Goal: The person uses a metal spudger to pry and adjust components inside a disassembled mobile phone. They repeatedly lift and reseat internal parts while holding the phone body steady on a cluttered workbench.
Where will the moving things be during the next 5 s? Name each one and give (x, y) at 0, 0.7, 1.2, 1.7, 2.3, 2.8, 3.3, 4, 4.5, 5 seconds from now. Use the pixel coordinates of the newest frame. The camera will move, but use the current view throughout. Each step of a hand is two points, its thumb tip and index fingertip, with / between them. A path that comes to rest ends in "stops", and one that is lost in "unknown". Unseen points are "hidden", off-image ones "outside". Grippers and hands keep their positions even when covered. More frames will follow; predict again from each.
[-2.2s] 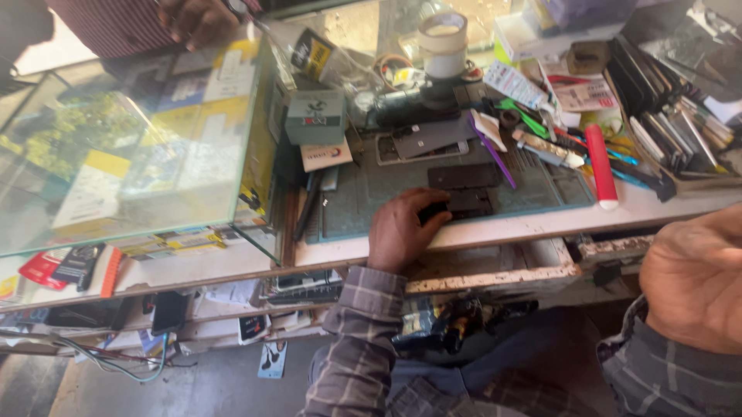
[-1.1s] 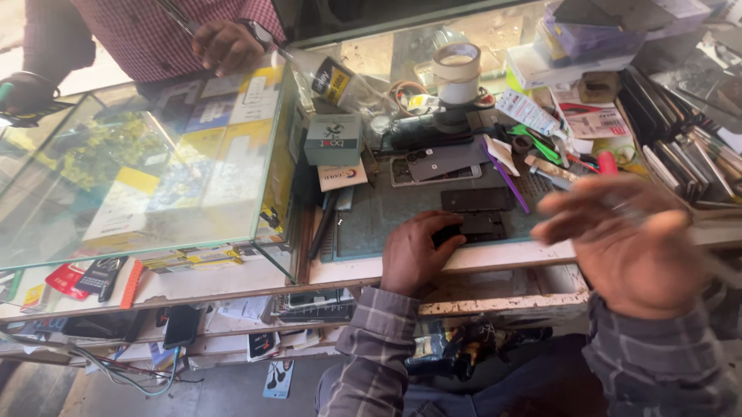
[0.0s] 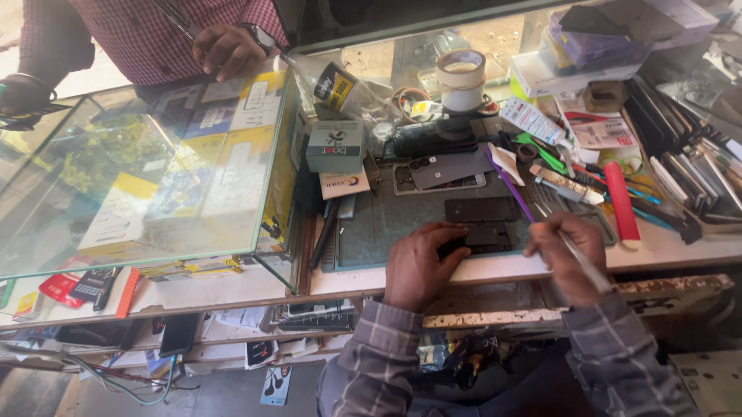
metal tweezers: (577, 255) (524, 270) (521, 266) (522, 266) (580, 225) (547, 242) (511, 246) (517, 219) (519, 234) (528, 237)
flat black phone battery: (482, 237) (482, 237) (482, 237) (482, 237) (482, 237) (482, 237) (480, 232) (492, 210) (488, 210) (484, 210)
right hand: (546, 229)/(543, 238) (489, 255)/(501, 254) (488, 256)/(504, 254) (488, 256)/(503, 254) (615, 230)/(554, 236) (515, 223)/(514, 222) (479, 256)/(487, 235) (501, 204)/(500, 195) (493, 221)/(495, 212) (492, 226)/(501, 211)

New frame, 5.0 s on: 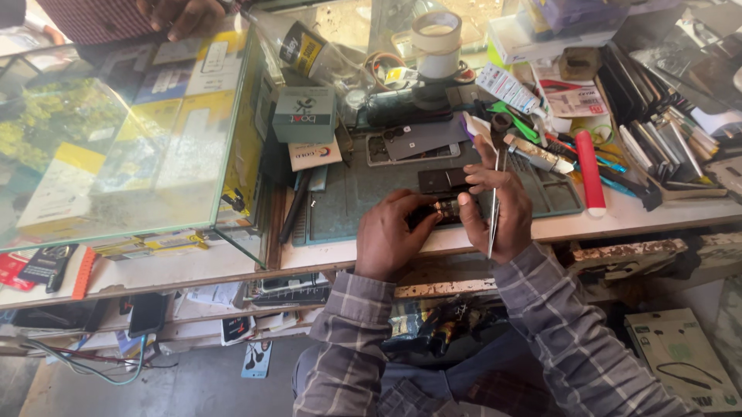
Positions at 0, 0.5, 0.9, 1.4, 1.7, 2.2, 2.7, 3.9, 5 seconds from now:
metal tweezers: (495, 205) (484, 214) (493, 209) (491, 212) (487, 216) (492, 208) (525, 199) (521, 200) (568, 167)
right hand: (460, 195)/(469, 179) (475, 196)/(469, 198) (476, 193)/(471, 194) (472, 192)/(467, 192) (464, 191)/(460, 191) (460, 195)/(465, 182) (497, 189)/(505, 162) (494, 190)/(505, 161) (554, 146)/(519, 149)

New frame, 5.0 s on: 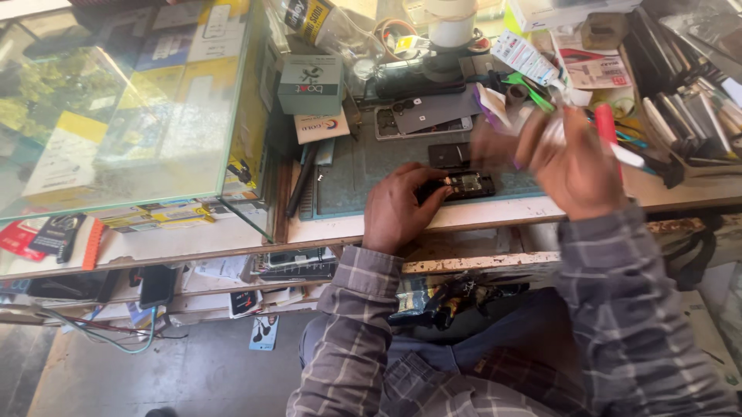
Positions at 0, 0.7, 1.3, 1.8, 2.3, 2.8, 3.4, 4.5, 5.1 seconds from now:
black opened mobile phone: (457, 186) (459, 184) (464, 184) (461, 183) (417, 169) (394, 173) (412, 166) (422, 160) (431, 167)
metal tweezers: (594, 141) (603, 118) (535, 183) (531, 186) (614, 154) (626, 143) (649, 121) (557, 196) (501, 199)
left hand: (450, 191)/(443, 175) (448, 189)/(443, 175) (454, 196)/(433, 168) (457, 208)/(433, 168) (415, 165)/(410, 149) (391, 154)/(391, 135) (422, 166)/(416, 165) (430, 173)/(419, 171) (439, 177)/(430, 165)
right hand: (580, 118)/(541, 122) (591, 100)/(553, 100) (508, 175)/(509, 157) (502, 178)/(502, 161) (581, 115)/(578, 105) (721, 64)/(726, 23) (650, 124)/(638, 90) (522, 183)/(516, 176) (461, 196)/(466, 187)

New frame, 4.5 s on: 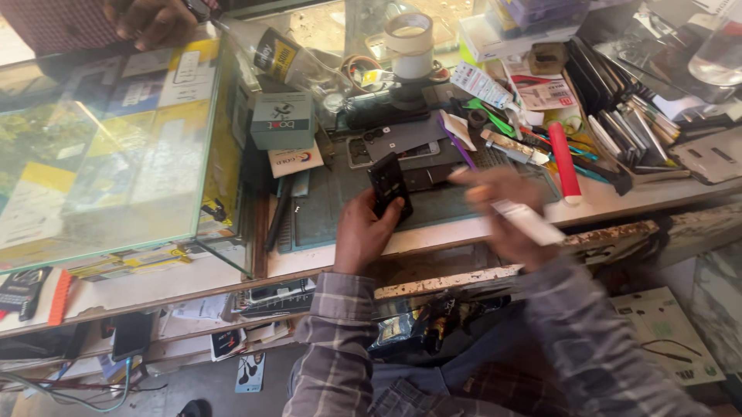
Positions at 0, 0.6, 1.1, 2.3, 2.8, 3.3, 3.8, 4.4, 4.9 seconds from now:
black opened mobile phone: (391, 189) (400, 195) (406, 190) (405, 190) (407, 195) (404, 193) (405, 193) (405, 193) (409, 198)
metal tweezers: (517, 214) (467, 221) (468, 223) hidden (476, 203) (466, 222) (458, 231) (459, 234) (462, 236)
left hand: (400, 200)/(390, 199) (408, 204)/(399, 193) (411, 218)/(404, 199) stops
right hand: (485, 204)/(479, 198) (430, 220)/(434, 212) (433, 223)/(435, 217) (500, 196)/(480, 199) (482, 196)/(471, 171) (442, 216)/(440, 202) (429, 224)/(427, 211) (431, 226)/(431, 216) (430, 230)/(431, 221)

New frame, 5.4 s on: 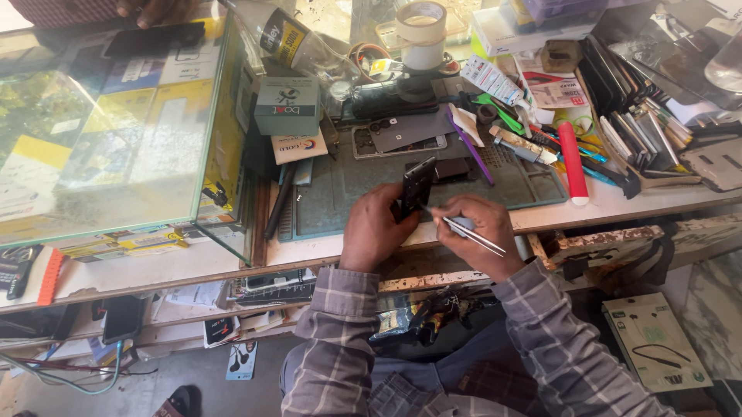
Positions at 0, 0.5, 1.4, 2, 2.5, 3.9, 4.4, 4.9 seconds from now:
black opened mobile phone: (416, 191) (414, 189) (412, 186) (406, 177) (411, 172) (421, 177) stops
metal tweezers: (467, 232) (467, 231) (476, 222) (468, 225) (503, 220) (487, 193) (483, 186) (480, 188)
left hand: (413, 216)/(405, 195) (415, 215)/(404, 198) (417, 212)/(404, 199) (417, 209)/(385, 160) (413, 204)/(387, 156) (417, 201)/(407, 181) (416, 205)/(408, 187) (415, 205)/(403, 179)
right hand: (435, 224)/(437, 216) (436, 224)/(437, 217) (444, 213)/(446, 208) (441, 217)/(441, 207) (477, 216)/(469, 173) (480, 182)/(489, 141) (485, 202)/(491, 136) (484, 202)/(475, 143)

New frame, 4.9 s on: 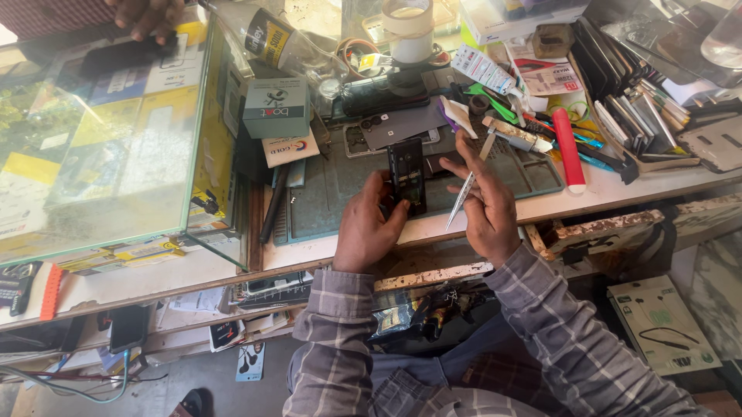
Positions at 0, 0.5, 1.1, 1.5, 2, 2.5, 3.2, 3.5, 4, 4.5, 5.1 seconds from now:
black opened mobile phone: (407, 178) (404, 178) (407, 175) (404, 177) (398, 178) (396, 184) (362, 170) (362, 172) (365, 173) stops
metal tweezers: (470, 182) (540, 149) (504, 163) (475, 156) (497, 183) (463, 205) (462, 214) (443, 221) (443, 217) (435, 220) (441, 215)
left hand: (405, 202)/(392, 176) (405, 202)/(388, 176) (406, 199)/(389, 174) (412, 206)/(381, 156) (409, 207)/(354, 132) (391, 190)/(369, 147) (359, 178)/(322, 145) (358, 179)/(322, 147) (362, 180)/(327, 146) stops
right hand: (475, 196)/(463, 136) (523, 169)/(554, 116) (488, 172)/(469, 163) (471, 179)/(475, 147) (503, 174)/(473, 169) (443, 205)/(440, 192) (438, 217)/(428, 206) (425, 230)/(420, 220) (419, 229)/(423, 218) (412, 228)/(420, 218) (418, 224)/(424, 212)

